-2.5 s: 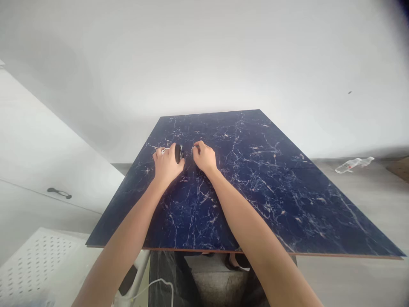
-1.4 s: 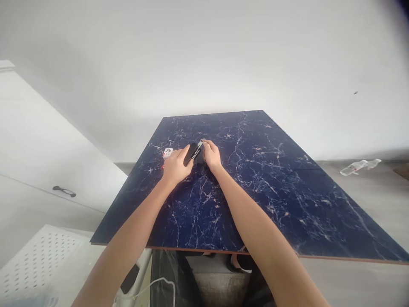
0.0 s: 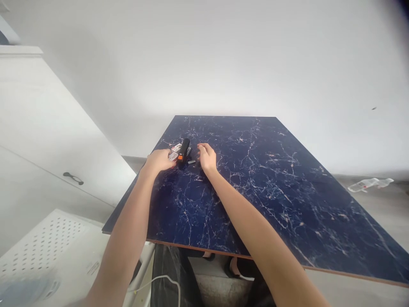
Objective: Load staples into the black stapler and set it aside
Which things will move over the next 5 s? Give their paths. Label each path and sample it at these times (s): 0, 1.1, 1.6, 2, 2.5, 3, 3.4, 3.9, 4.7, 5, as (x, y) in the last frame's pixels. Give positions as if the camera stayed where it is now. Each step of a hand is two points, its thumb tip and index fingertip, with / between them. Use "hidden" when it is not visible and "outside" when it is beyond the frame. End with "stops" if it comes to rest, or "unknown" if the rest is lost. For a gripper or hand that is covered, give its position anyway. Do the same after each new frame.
black stapler with orange button: (184, 153) (184, 153) (184, 153) (184, 153) (184, 153) (184, 153) (184, 153) (184, 147) (222, 163) (222, 162)
red and white staple box: hidden (198, 153) (198, 153) (198, 153) (198, 153) (198, 153) (198, 153) (196, 153) (232, 181) (233, 181)
small white printed staple box: (177, 148) (177, 148) (177, 148) (177, 148) (177, 148) (177, 148) (177, 148) (195, 151) (224, 158) (226, 156)
silver strip of staples: (192, 162) (192, 162) (192, 162) (192, 162) (192, 162) (192, 162) (192, 162) (192, 162) (192, 162) (221, 181)
left hand: (174, 163)/(172, 156) (228, 172)/(229, 167) (229, 175)/(230, 174) (231, 176)/(231, 174) (231, 175)/(231, 175) (231, 176)/(232, 174) (231, 174)/(231, 173) (188, 153)/(184, 146) (222, 168)/(223, 159) (221, 165)/(222, 158)
right hand: (202, 146)/(197, 146) (237, 166)/(231, 163) (234, 172)/(230, 172) (235, 172)/(231, 172) (235, 172)/(231, 172) (235, 171)/(231, 172) (235, 171)/(230, 171) (233, 172)/(229, 173) (232, 174)/(231, 176) (225, 181)/(226, 183)

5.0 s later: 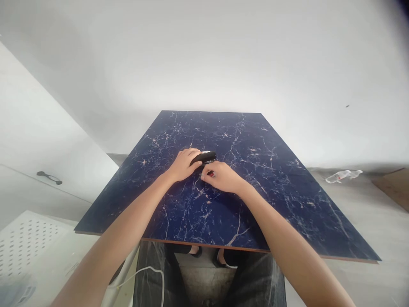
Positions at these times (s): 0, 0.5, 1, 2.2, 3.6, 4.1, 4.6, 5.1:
silver strip of staples: (203, 177) (220, 155) (218, 156) hidden (220, 158) stops
left hand: (201, 161)/(203, 155) (185, 156)/(192, 153) (185, 157)/(193, 155) (195, 163)/(197, 160) stops
right hand: (203, 177)/(205, 179) (221, 156)/(222, 159) (218, 157)/(220, 160) (232, 152)/(231, 152) (220, 160)/(223, 157) stops

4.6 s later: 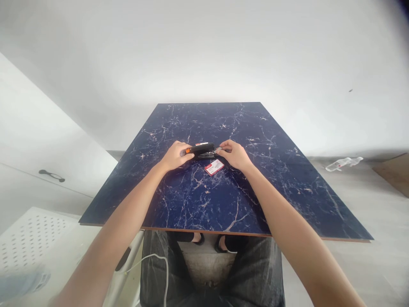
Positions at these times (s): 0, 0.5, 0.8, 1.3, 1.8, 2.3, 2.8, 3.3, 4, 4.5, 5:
black stapler with orange button: (201, 150) (201, 150) (201, 150) (201, 150) (201, 150) (200, 150) (208, 152) (208, 152) (208, 152) (211, 150) (211, 150)
red and white staple box: (214, 167) (214, 167) (214, 167) (214, 167) (214, 167) (214, 167) (214, 167) (215, 169) (202, 161) stops
red and white staple box: hidden hidden hidden hidden hidden hidden hidden (185, 157) (195, 158) hidden hidden
left hand: (194, 155)/(193, 154) (194, 154)/(194, 154) (194, 154)/(194, 153) (194, 154)/(194, 153) (193, 157)/(195, 151) (193, 160)/(194, 146) (199, 154)/(200, 145) (187, 167)/(192, 153) (193, 165)/(196, 155) (204, 169)/(200, 161) (196, 150)/(198, 149)
right hand: (217, 151)/(220, 148) (217, 152)/(220, 148) (218, 151)/(221, 148) (218, 153)/(219, 149) (231, 154)/(227, 152) (216, 160)/(212, 151) (223, 146)/(225, 151) (212, 179)/(214, 170) (204, 167)/(200, 157) (212, 154)/(214, 139) (212, 153)/(213, 141)

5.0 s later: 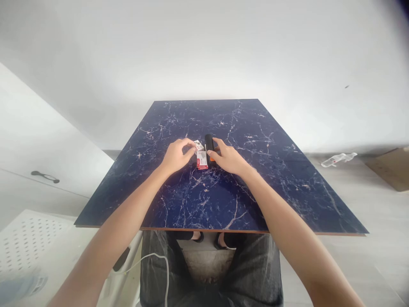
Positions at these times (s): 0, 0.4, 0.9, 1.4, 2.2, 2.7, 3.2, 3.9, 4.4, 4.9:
black stapler with orange button: (210, 148) (210, 148) (210, 148) (209, 148) (248, 142) (302, 137) (307, 150) (300, 136) stops
red and white staple box: (202, 159) (202, 159) (202, 159) (201, 159) (238, 149) (289, 146) (287, 147) (285, 148) stops
small white printed staple box: (198, 145) (199, 144) (200, 145) (200, 145) (236, 139) (286, 134) (282, 136) (277, 138) (282, 136) (283, 138)
left hand: (194, 148)/(196, 147) (203, 171)/(203, 147) (203, 171)/(202, 145) (204, 171)/(201, 144) (241, 163)/(237, 138) (298, 161)/(288, 130) (234, 145)/(233, 134) (210, 151)/(213, 141) (286, 159)/(284, 128) (280, 152)/(286, 136)
right hand: (210, 151)/(212, 139) (210, 152)/(212, 139) (211, 152)/(212, 147) (205, 154)/(211, 138) (247, 147)/(245, 131) (300, 144)/(300, 128) (273, 136)/(279, 125) (297, 137)/(301, 135) (301, 137)/(299, 139) (301, 136)/(299, 138)

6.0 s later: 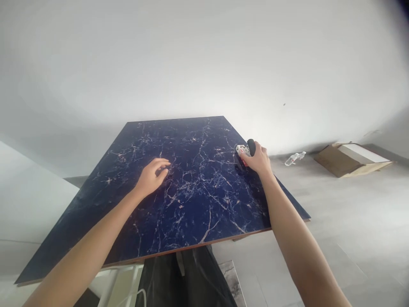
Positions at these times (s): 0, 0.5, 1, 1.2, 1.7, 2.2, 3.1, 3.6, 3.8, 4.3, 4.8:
black stapler with orange button: (252, 148) (250, 149) (254, 152) (254, 152) (253, 150) (241, 152) (136, 169) (141, 168) (141, 167) (159, 168) (157, 169)
red and white staple box: (244, 157) (239, 156) (246, 159) (246, 159) (246, 159) (233, 161) hidden hidden hidden hidden hidden
small white printed staple box: (241, 149) (241, 149) (241, 149) (241, 149) (241, 149) (229, 153) (131, 165) hidden hidden hidden hidden
left hand: (167, 170)/(171, 165) (163, 174)/(165, 169) (158, 175)/(163, 174) (159, 176)/(163, 175) (158, 174)/(163, 173) (159, 174)/(163, 172) (131, 167)/(135, 167) (135, 165)/(129, 154) (142, 167)/(132, 156) (148, 173)/(160, 168) (143, 172)/(152, 164)
right hand: (242, 154)/(256, 142) (245, 150)/(243, 146) (225, 162)/(222, 164) (233, 157)/(229, 158) (255, 156)/(259, 151) (240, 158)/(245, 151) (137, 182)/(138, 171) (154, 173)/(152, 169) (156, 172)/(154, 168) (169, 157)/(169, 155) (170, 161)/(169, 157)

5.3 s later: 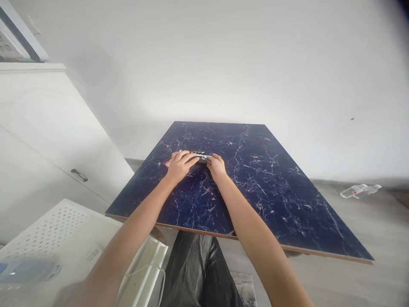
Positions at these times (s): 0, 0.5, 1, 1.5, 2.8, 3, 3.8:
black stapler with orange button: (200, 159) (194, 159) (188, 156) (186, 156) (182, 158) stops
red and white staple box: hidden hidden hidden hidden (189, 167) (192, 175) (186, 171)
left hand: (190, 160)/(198, 160) (191, 160)/(190, 154) (185, 162)/(185, 152) (184, 158)/(183, 149) (185, 156)/(187, 153) (173, 152)/(174, 150) (180, 161)/(180, 155)
right hand: (208, 158)/(212, 153) (210, 156)/(208, 155) (198, 152)/(198, 142) (193, 158)/(187, 150) (199, 162)/(195, 157) (194, 163)/(194, 159) (183, 176)/(185, 175)

